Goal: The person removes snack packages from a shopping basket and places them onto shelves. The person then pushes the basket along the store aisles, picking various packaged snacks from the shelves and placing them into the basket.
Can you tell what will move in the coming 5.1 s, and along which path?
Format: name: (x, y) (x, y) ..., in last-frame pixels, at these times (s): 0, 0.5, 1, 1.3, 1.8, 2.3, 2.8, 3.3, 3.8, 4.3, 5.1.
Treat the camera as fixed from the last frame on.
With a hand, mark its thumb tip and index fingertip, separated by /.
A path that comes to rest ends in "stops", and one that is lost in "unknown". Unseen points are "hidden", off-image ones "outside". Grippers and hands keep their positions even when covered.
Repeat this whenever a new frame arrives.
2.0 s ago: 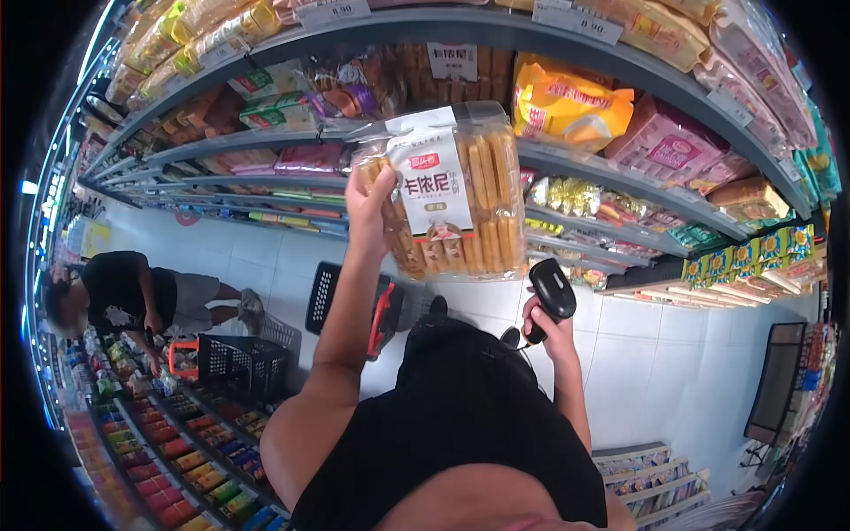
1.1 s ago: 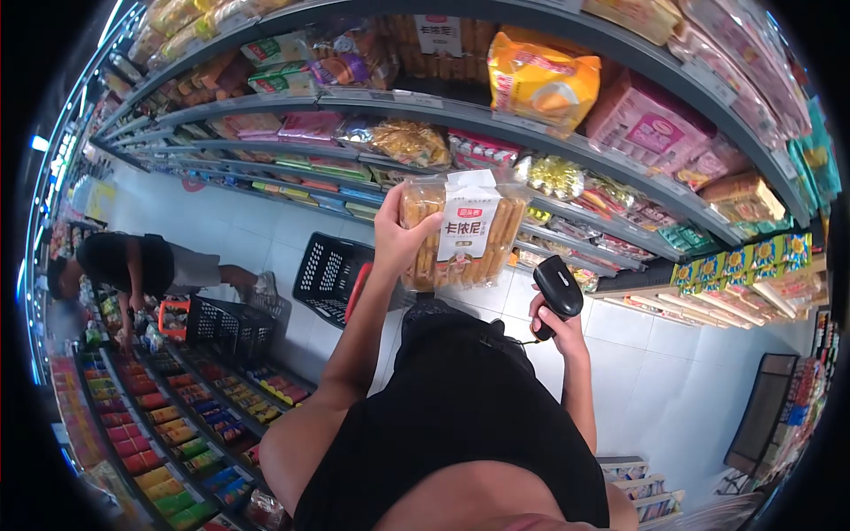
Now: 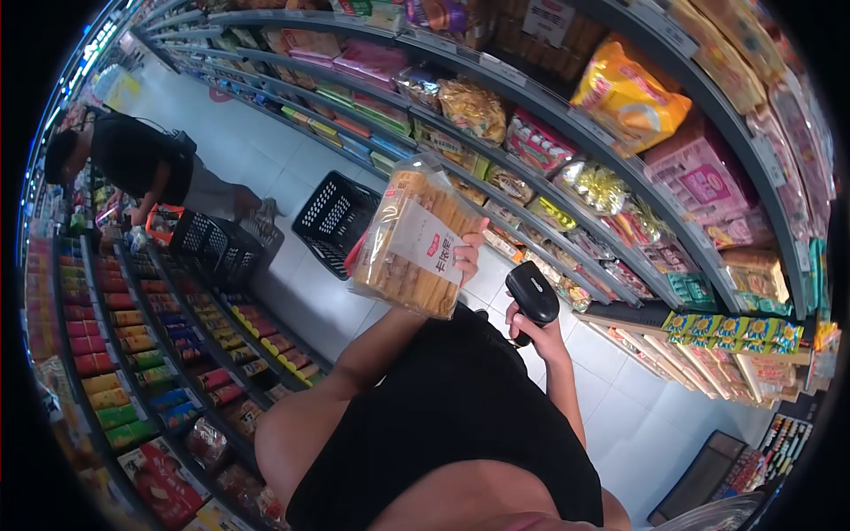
clear pack of biscuit sticks with white label: (417, 239) (363, 216) (347, 241) (344, 238) (373, 232) stops
black handheld barcode scanner: (533, 295) (428, 212) (395, 192) (408, 207) (419, 231) (413, 228) (426, 235) (496, 266) (533, 265) (456, 209) (458, 238)
black shopping basket with red handle: (339, 223) (339, 223) (339, 223) (339, 223) (339, 223) (339, 223) (331, 181) (357, 215) (360, 221) (347, 211) (345, 200)
left hand: (438, 224)/(486, 224) (334, 214)/(351, 201) (321, 229)/(321, 245) (329, 217)/(320, 230) (359, 213)/(351, 221) (374, 230)/(374, 233) (378, 211)/(377, 216) (413, 244)/(407, 245) (384, 257)/(385, 255) (382, 250)/(379, 250) (374, 234)/(372, 234)
right hand: (513, 317)/(513, 304) (413, 234)/(413, 219) (382, 209)/(384, 203) (395, 219)/(400, 217) (406, 240)/(412, 241) (403, 236)/(406, 237) (416, 245)/(417, 245) (486, 282)/(485, 281) (519, 287)/(520, 286) (440, 231)/(449, 236) (432, 250)/(440, 253)

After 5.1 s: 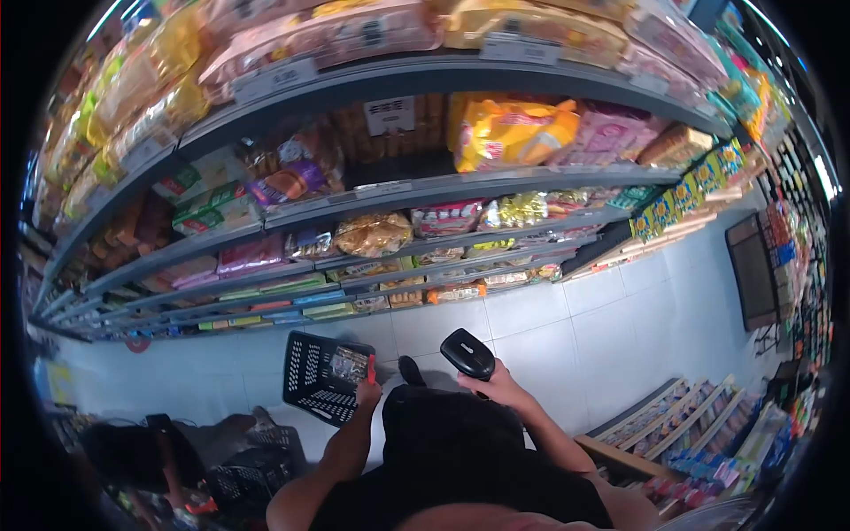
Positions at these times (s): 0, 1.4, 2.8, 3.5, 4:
black handheld barcode scanner: (467, 354) (667, 352) (678, 233) (682, 261) (645, 287)
black shopping basket with red handle: (328, 377) (564, 368) (543, 347) (548, 352) (502, 360)
left hand: (376, 384)/(374, 384) (598, 393)/(587, 375) (577, 342)/(570, 351) (583, 367)/(575, 372) (548, 367)/(543, 372)
right hand: (460, 381)/(464, 375) (660, 364)/(658, 358) (682, 248)/(679, 249) (687, 276)/(684, 274) (654, 304)/(649, 302)

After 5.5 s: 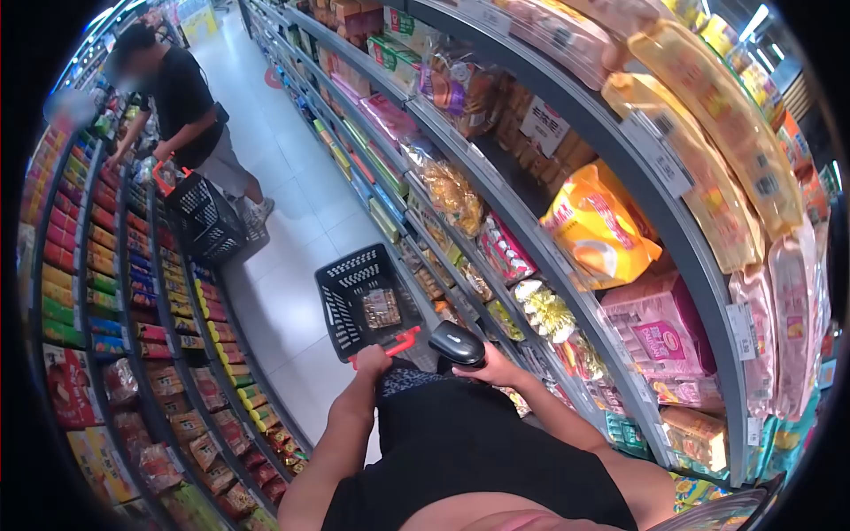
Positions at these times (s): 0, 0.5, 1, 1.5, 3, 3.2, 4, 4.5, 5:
black handheld barcode scanner: (457, 345) (395, 319) (423, 358) (468, 374) (424, 250) (433, 266) (461, 289) (443, 270) (462, 286)
black shopping basket with red handle: (367, 301) (355, 276) (351, 263) (343, 255) stops
clear bag of dorayaki with purple label: (458, 88) (458, 88) (458, 88) (458, 88) (458, 88) (458, 88) (441, 84) (372, 168) (395, 250)
left hand: (385, 357)/(383, 357) (367, 319)/(362, 319) (358, 300)/(355, 298) (355, 327)/(345, 297) (365, 157)/(371, 151) (401, 77)/(401, 53) (423, 86)/(423, 56) (334, 137)/(352, 132) (361, 233)/(385, 238)
right hand: (453, 374)/(451, 355) (381, 346)/(387, 338) (399, 370)/(402, 371) (447, 395)/(454, 391) (399, 266)/(404, 265) (406, 279)/(412, 277) (432, 293)/(439, 289) (420, 280)/(426, 276) (440, 302)/(445, 287)

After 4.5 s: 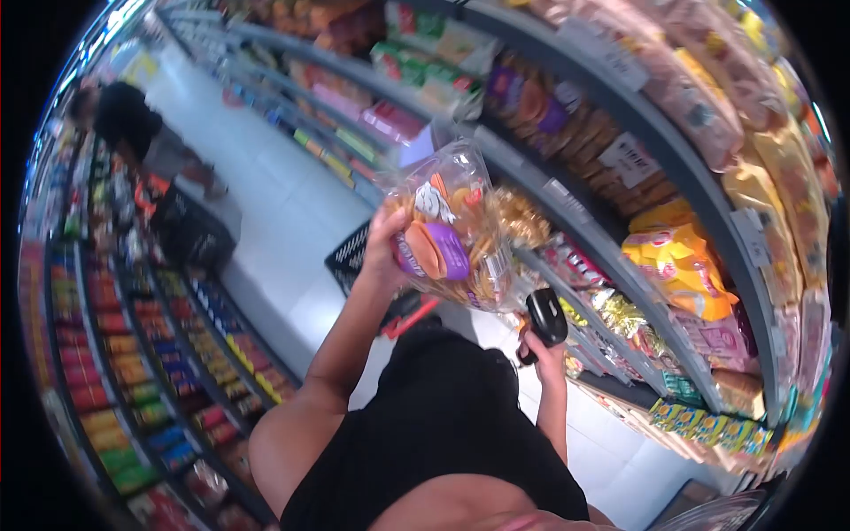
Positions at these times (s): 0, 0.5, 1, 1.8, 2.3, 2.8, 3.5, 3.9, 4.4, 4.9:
black handheld barcode scanner: (545, 319) (565, 330) (613, 377) (648, 417) (628, 417) (573, 396) (509, 391) (531, 405) (577, 452) (600, 493)
clear bag of dorayaki with purple label: (449, 232) (486, 304) (556, 345) (605, 401) (578, 393) (491, 360) (432, 321) (417, 345) (462, 427) (592, 455)
left hand: (399, 212)/(409, 190) (455, 306)/(474, 296) (544, 362)/(543, 336) (595, 406)/(607, 391) (578, 419)/(572, 384) (482, 385)/(477, 354) (408, 336)/(423, 321) (413, 373)/(396, 339) (473, 420)/(511, 404) (599, 461)/(620, 469)
right hand: (526, 335)/(527, 326) (550, 352)/(547, 332) (599, 395)/(595, 375) (636, 430)/(635, 414) (615, 433)/(613, 416) (559, 414)/(555, 394) (490, 408)/(490, 388) (515, 423)/(511, 403) (565, 472)/(560, 464) (582, 509)/(591, 492)

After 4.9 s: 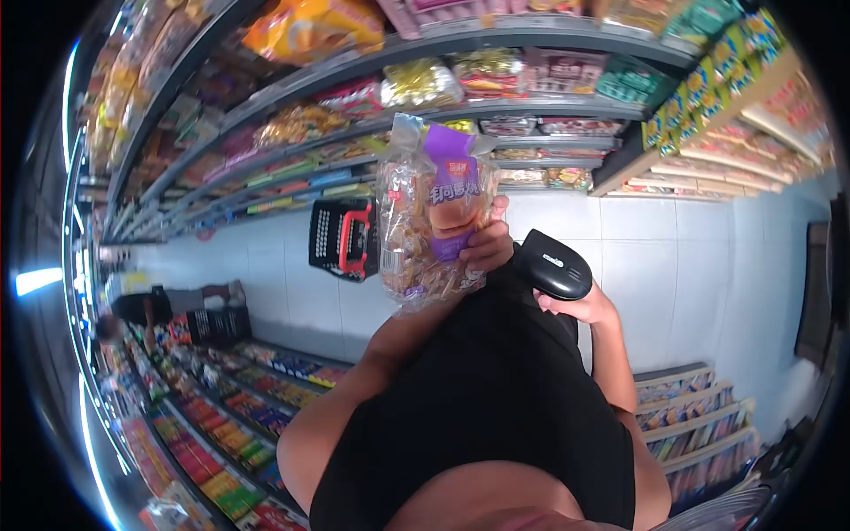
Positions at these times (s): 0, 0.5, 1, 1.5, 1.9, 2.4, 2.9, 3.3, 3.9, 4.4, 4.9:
black handheld barcode scanner: (555, 265) (551, 282) (457, 292) (338, 337) (323, 340) (291, 331) (308, 287) (356, 206) (408, 148) (371, 157) (304, 184)
clear bag of dorayaki with purple label: (436, 215) (456, 225) (365, 260) (293, 303) (257, 317) (246, 320) (252, 269) (271, 187) (303, 124) (278, 148) (235, 188)
left hand: (448, 214)/(498, 203) (488, 224)/(524, 230) (386, 260)/(418, 252) (308, 301)/(319, 296) (268, 314)/(272, 310) (253, 316)/(255, 307) (262, 264)/(269, 260) (287, 181)/(297, 171) (322, 118)/(340, 108) (294, 139)/(308, 128) (246, 176)/(248, 173)
right hand: (540, 305)/(534, 271) (539, 320)/(536, 288) (451, 329)/(447, 304) (338, 364)/(336, 346) (322, 369)/(321, 343) (294, 355)/(292, 342) (306, 315)/(306, 299) (353, 244)/(346, 219) (401, 186)/(396, 159) (367, 192)/(362, 170) (300, 215)/(301, 197)

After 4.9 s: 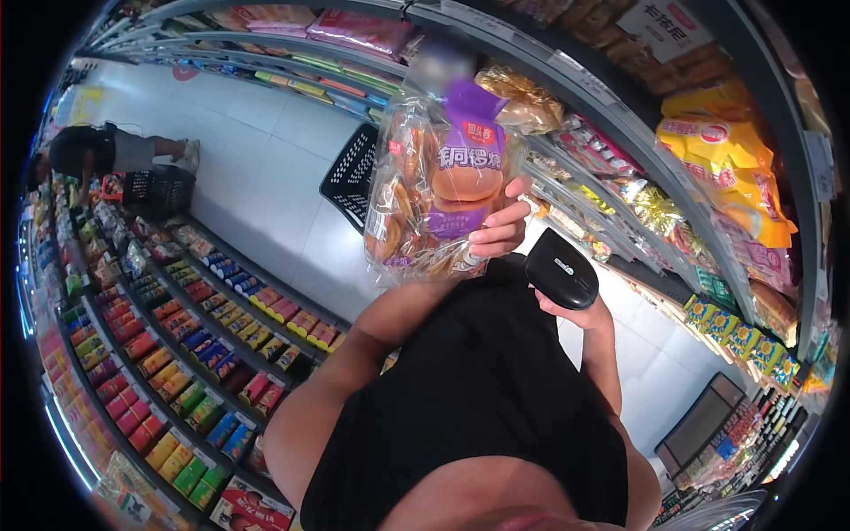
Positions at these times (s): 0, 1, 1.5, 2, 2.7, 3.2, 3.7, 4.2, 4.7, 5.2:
black handheld barcode scanner: (560, 271) (496, 249) (510, 258) (542, 277) (579, 294) (558, 243) (493, 217) (530, 222) (464, 191) (468, 197)
clear bag of dorayaki with purple label: (442, 179) (365, 170) (360, 196) (323, 210) (420, 233) (403, 195) (371, 167) (380, 156) (376, 185) (385, 186)
left hand: (483, 181)/(507, 195) (383, 165)/(418, 169) (362, 193)/(406, 188) (328, 207)/(347, 194) (394, 253)/(407, 229) (369, 205)/(398, 182) (368, 178)/(392, 183) (353, 161)/(376, 154) (362, 187)/(372, 189) (385, 182)/(378, 189)
right hand: (538, 309)/(538, 274) (469, 286)/(469, 261) (488, 299)/(483, 270) (530, 314)/(527, 291) (573, 326)/(566, 310) (544, 281)/(532, 260) (474, 249)/(479, 224) (514, 250)/(514, 245) (456, 218)/(453, 210) (461, 214)/(462, 210)

